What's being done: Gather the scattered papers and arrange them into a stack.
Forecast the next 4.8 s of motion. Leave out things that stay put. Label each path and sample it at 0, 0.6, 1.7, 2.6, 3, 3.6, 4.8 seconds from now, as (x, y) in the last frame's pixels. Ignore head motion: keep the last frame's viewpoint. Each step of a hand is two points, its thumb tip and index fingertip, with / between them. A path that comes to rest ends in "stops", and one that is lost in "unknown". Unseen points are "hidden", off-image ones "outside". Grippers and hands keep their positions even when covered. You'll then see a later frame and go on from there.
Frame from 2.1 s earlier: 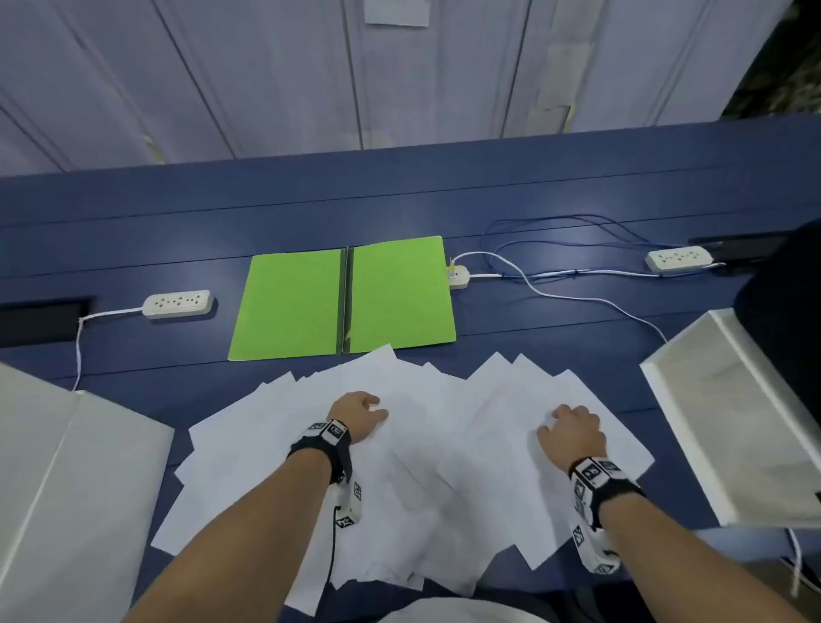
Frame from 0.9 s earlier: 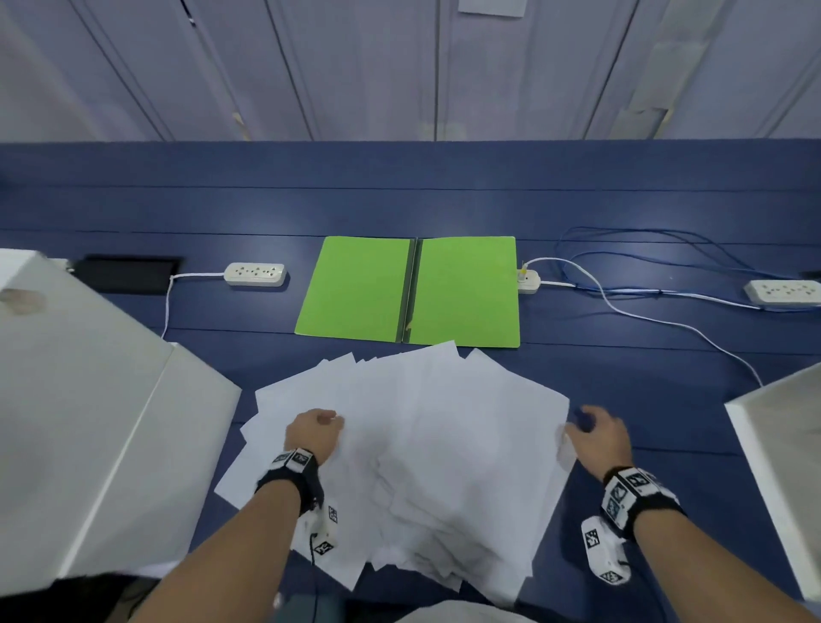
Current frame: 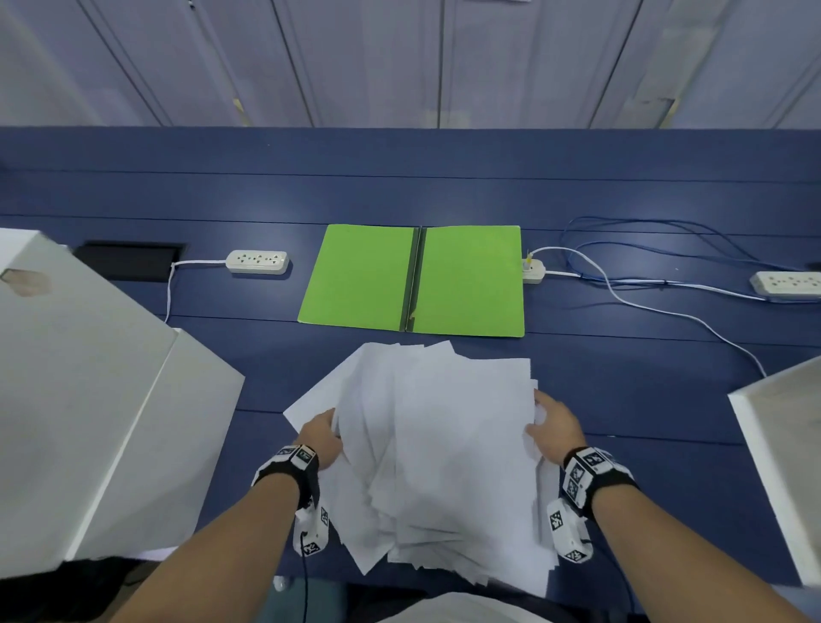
stack of white papers: (436, 456) (443, 457) (439, 450) (427, 448) (433, 447) (433, 446) (500, 297)
left hand: (341, 438)/(345, 430) (359, 418)/(325, 421) (395, 415)/(382, 417) (352, 408)/(307, 429) (394, 407)/(356, 404) (397, 428)/(381, 428) (425, 339)/(413, 307)
right hand: (533, 430)/(525, 396) (535, 437)/(543, 445) (516, 427)/(517, 430) (519, 426)/(526, 433) (485, 431)/(493, 429) (481, 428)/(484, 424) (555, 346)/(565, 321)

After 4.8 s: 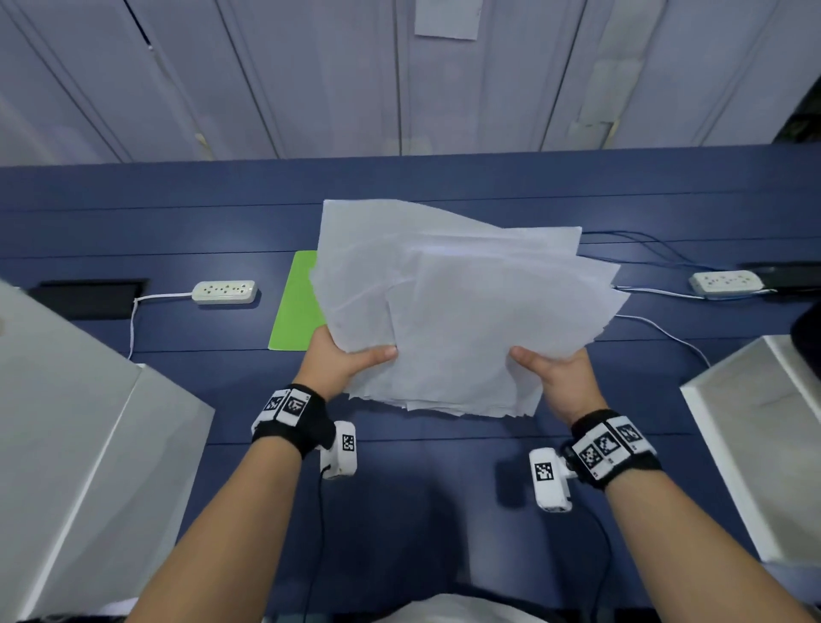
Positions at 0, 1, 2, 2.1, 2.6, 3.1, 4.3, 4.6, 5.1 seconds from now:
stack of white papers: (459, 311) (450, 358) (450, 368) (449, 357) (449, 322) (443, 286) (458, 376) (461, 364) (448, 371)
left hand: (391, 356)/(379, 326) (402, 392)/(389, 367) (407, 380)/(395, 348) (407, 370)/(393, 337) (384, 359)/(333, 346) (390, 371)/(374, 365) (382, 417)/(368, 397) (371, 398)/(361, 376) (373, 388)/(362, 372)
right hand: (513, 354)/(521, 330) (500, 395)/(504, 377) (490, 381)/(497, 354) (491, 371)/(498, 347) (493, 359)/(507, 351) (482, 359)/(484, 334) (513, 407)/(523, 382) (523, 388)/(529, 358) (510, 389)/(516, 363)

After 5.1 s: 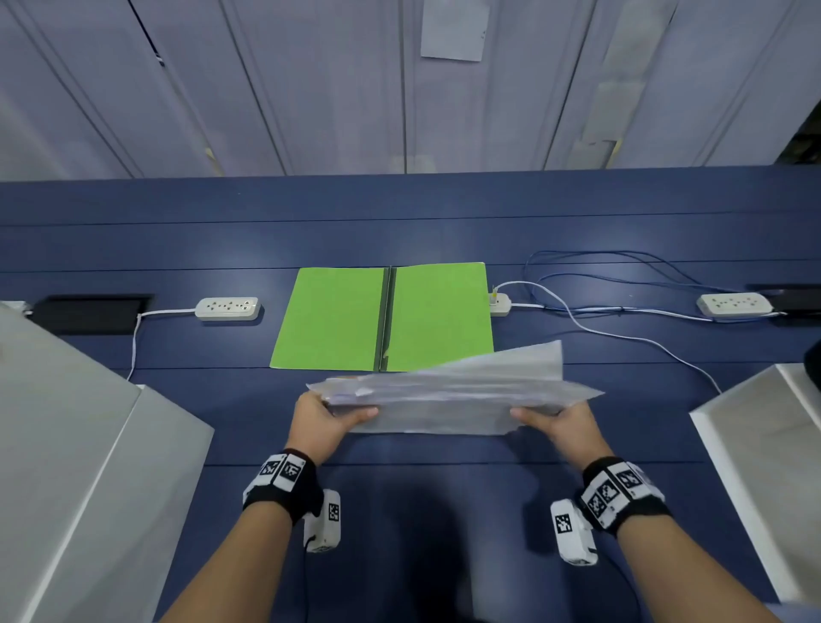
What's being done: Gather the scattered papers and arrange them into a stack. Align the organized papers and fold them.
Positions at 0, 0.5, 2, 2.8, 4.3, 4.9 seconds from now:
stack of white papers: (452, 396) (448, 404) (434, 381) (438, 343) (457, 502) (455, 496)
left hand: (375, 413)/(364, 396) (375, 423)/(366, 408) (361, 399)/(359, 395) (393, 404)/(397, 399) (378, 451)/(367, 455) (372, 459)/(367, 477)
right hand: (516, 415)/(522, 388) (511, 413)/(516, 392) (523, 410)/(531, 394) (502, 413)/(465, 420) (518, 470)/(524, 474) (517, 471)/(527, 468)

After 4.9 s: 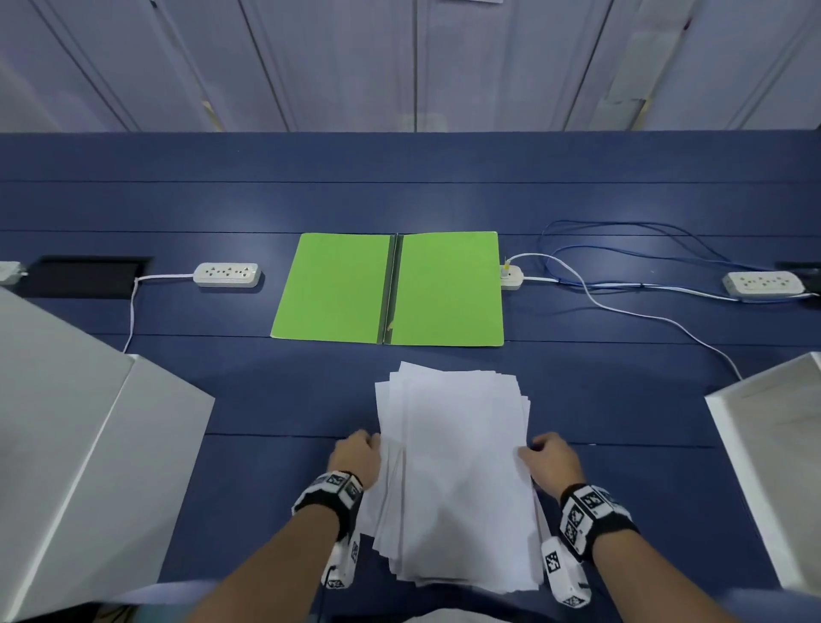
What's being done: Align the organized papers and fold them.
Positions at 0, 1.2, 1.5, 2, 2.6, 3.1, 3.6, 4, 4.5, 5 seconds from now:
stack of white papers: (457, 473) (453, 488) (457, 491) (462, 408) (460, 419) (467, 395) (439, 371) (441, 363) (443, 404) (444, 331)
left hand: (374, 433)/(368, 451) (427, 459)/(375, 449) (443, 467)/(406, 464) (424, 426)/(410, 388) (425, 429)/(416, 404) (422, 403)/(417, 383) (405, 362)/(389, 335) (369, 379)/(354, 353) (380, 410)/(371, 395) (380, 379)/(374, 372)
right hand: (521, 450)/(531, 447) (500, 471)/(507, 460) (495, 474)/(505, 463) (497, 430)/(503, 411) (501, 417)/(510, 400) (494, 411)/(499, 392) (496, 379)/(498, 372) (512, 384)/(515, 367) (506, 413)/(513, 394) (494, 378)/(492, 355)

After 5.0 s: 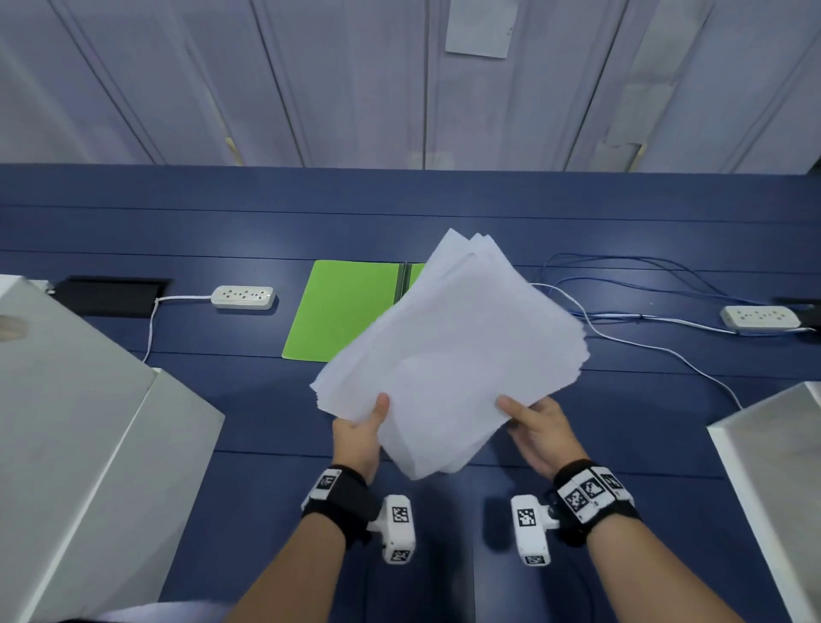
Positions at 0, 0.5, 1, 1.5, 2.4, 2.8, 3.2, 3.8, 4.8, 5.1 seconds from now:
stack of white papers: (452, 353) (454, 372) (467, 384) (417, 382) (400, 389) (411, 431) (423, 441) (491, 393) (510, 415) (505, 415)
open green folder: (372, 302) (372, 302) (372, 302) (399, 276) (398, 370) (404, 448) (409, 473) (413, 478) stops
left hand: (389, 398)/(383, 391) (416, 398)/(402, 371) (433, 399)/(422, 376) (381, 376)/(375, 375) (366, 386)/(357, 392) (379, 424)/(364, 424) (388, 435)/(374, 434) (445, 399)/(435, 378) (447, 334)/(451, 347) (456, 335)/(446, 347)
right hand: (499, 399)/(497, 378) (484, 395)/(494, 372) (480, 403)/(493, 381) (494, 335)/(497, 339) (509, 388)/(510, 388) (526, 479)/(530, 482) (528, 489)/(547, 491) (530, 421)/(536, 410) (592, 362)/(584, 376) (566, 355)/(578, 370)

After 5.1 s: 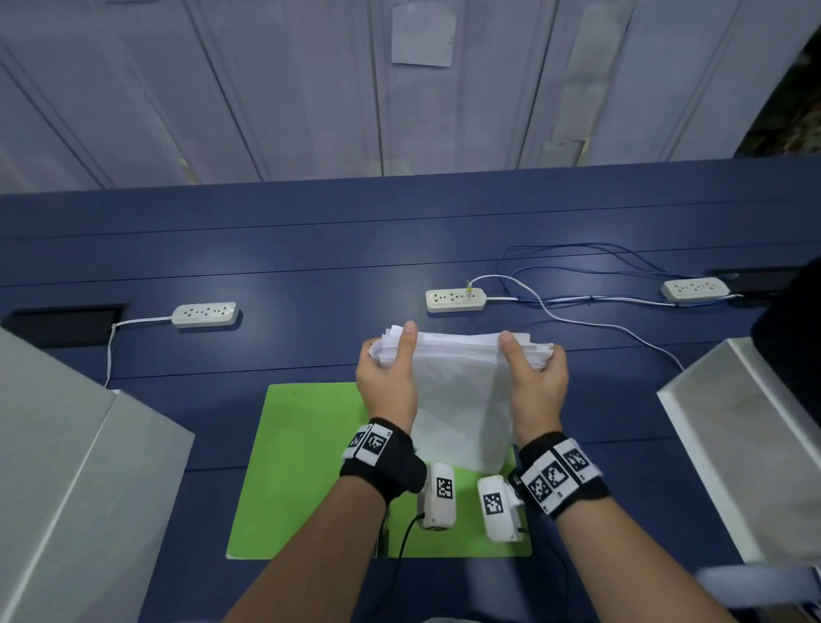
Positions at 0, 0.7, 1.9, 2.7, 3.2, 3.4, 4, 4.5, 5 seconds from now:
stack of white papers: (462, 396) (460, 406) (458, 385) (458, 368) (467, 384) (466, 383) (422, 378) (420, 372) (462, 410)
left hand: (409, 325)/(402, 338) (414, 352)/(388, 338) (405, 325)/(405, 338) (424, 354)/(415, 343) (421, 325)/(416, 340) (415, 323)/(413, 343) (432, 376)/(413, 353) (357, 375)/(349, 363) (416, 411)/(399, 388)
right hand: (511, 334)/(525, 347) (522, 345)/(530, 360) (510, 337)/(517, 350) (492, 367)/(502, 352) (525, 332)/(525, 353) (522, 326)/(522, 347) (438, 357)/(445, 352) (485, 383)/(494, 354) (508, 416)/(522, 393)

